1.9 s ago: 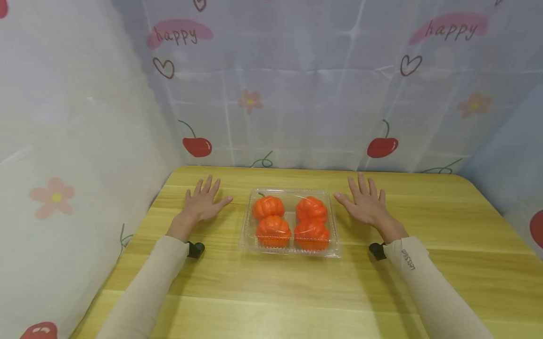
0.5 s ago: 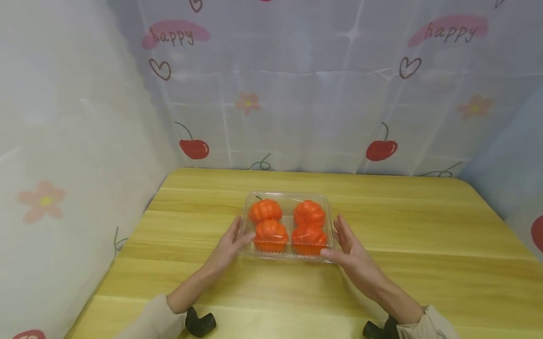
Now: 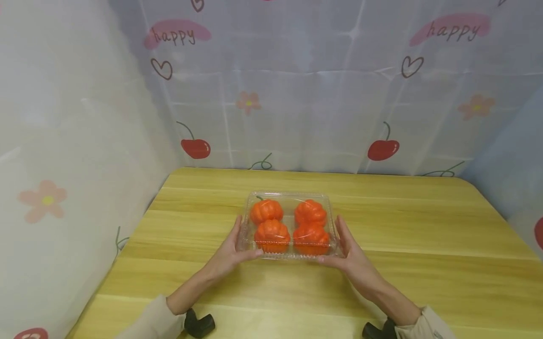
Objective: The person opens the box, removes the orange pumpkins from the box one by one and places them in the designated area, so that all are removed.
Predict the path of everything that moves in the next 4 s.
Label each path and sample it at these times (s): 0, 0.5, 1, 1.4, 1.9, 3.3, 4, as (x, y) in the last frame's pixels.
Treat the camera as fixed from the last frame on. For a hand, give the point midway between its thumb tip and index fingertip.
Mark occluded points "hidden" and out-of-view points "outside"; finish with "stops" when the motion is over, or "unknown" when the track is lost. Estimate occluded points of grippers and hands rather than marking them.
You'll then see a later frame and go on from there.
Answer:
clear plastic clamshell box: (289, 227) (290, 227) (290, 227) (290, 227) (290, 227) (290, 224) (289, 216)

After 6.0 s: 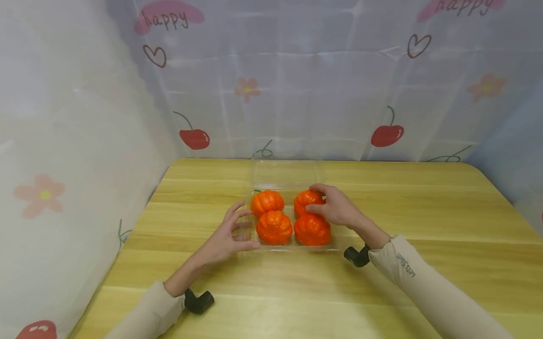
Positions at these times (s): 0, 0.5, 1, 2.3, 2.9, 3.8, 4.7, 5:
small orange pumpkin: (309, 203) (309, 204) (308, 204) (298, 206) (298, 206) (299, 207) (300, 202) (303, 199)
right hand: (311, 198) (311, 198) (311, 198) (310, 197) (302, 200) (299, 203) (300, 198) (303, 195)

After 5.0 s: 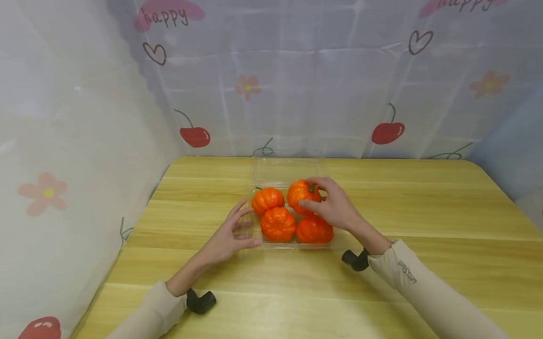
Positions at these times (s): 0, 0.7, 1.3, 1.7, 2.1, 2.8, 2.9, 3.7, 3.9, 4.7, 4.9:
small orange pumpkin: (304, 197) (312, 192) (321, 194) (328, 197) (336, 199) (350, 198) (351, 197) (360, 203) stops
right hand: (303, 192) (312, 186) (319, 192) (325, 195) (335, 192) (349, 191) (351, 191) (360, 197) stops

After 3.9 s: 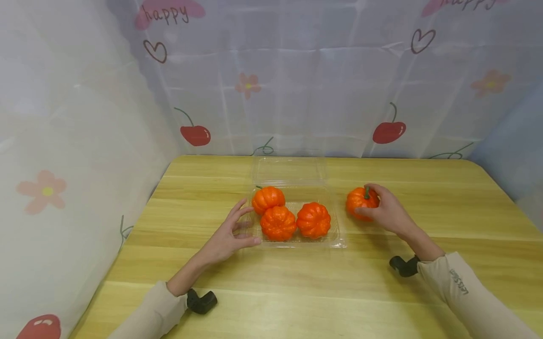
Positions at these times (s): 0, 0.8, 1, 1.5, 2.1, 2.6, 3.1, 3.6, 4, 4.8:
right hand: (362, 198) (360, 199) (360, 199) (361, 197) (354, 195) (322, 204) (302, 209) (302, 215) (302, 216) (304, 212)

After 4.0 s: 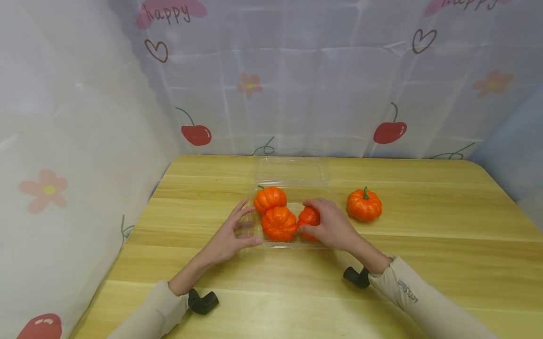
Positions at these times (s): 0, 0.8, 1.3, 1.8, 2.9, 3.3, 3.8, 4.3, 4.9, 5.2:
small orange pumpkin: (314, 221) (311, 220) (312, 219) (314, 216) (328, 219) (338, 216) (349, 217) (358, 216) (370, 221) (374, 221)
right hand: (303, 216) (306, 212) (310, 215) (312, 211) (326, 218) (338, 217) (347, 217) (357, 217) (368, 218) (374, 213)

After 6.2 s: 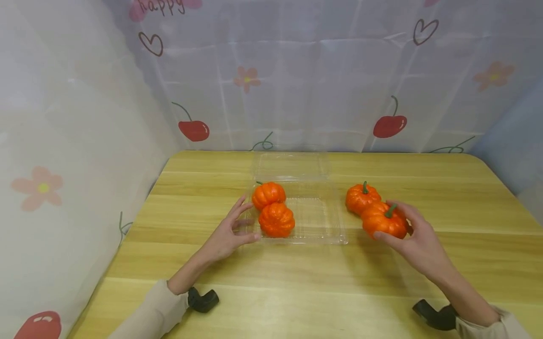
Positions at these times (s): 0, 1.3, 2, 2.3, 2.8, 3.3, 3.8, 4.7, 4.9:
small orange pumpkin: (384, 221) (405, 202) (400, 205) stops
right hand: (381, 215) (404, 198) (400, 201) (401, 200) (400, 200) (401, 198) (401, 197) (383, 193) (362, 195)

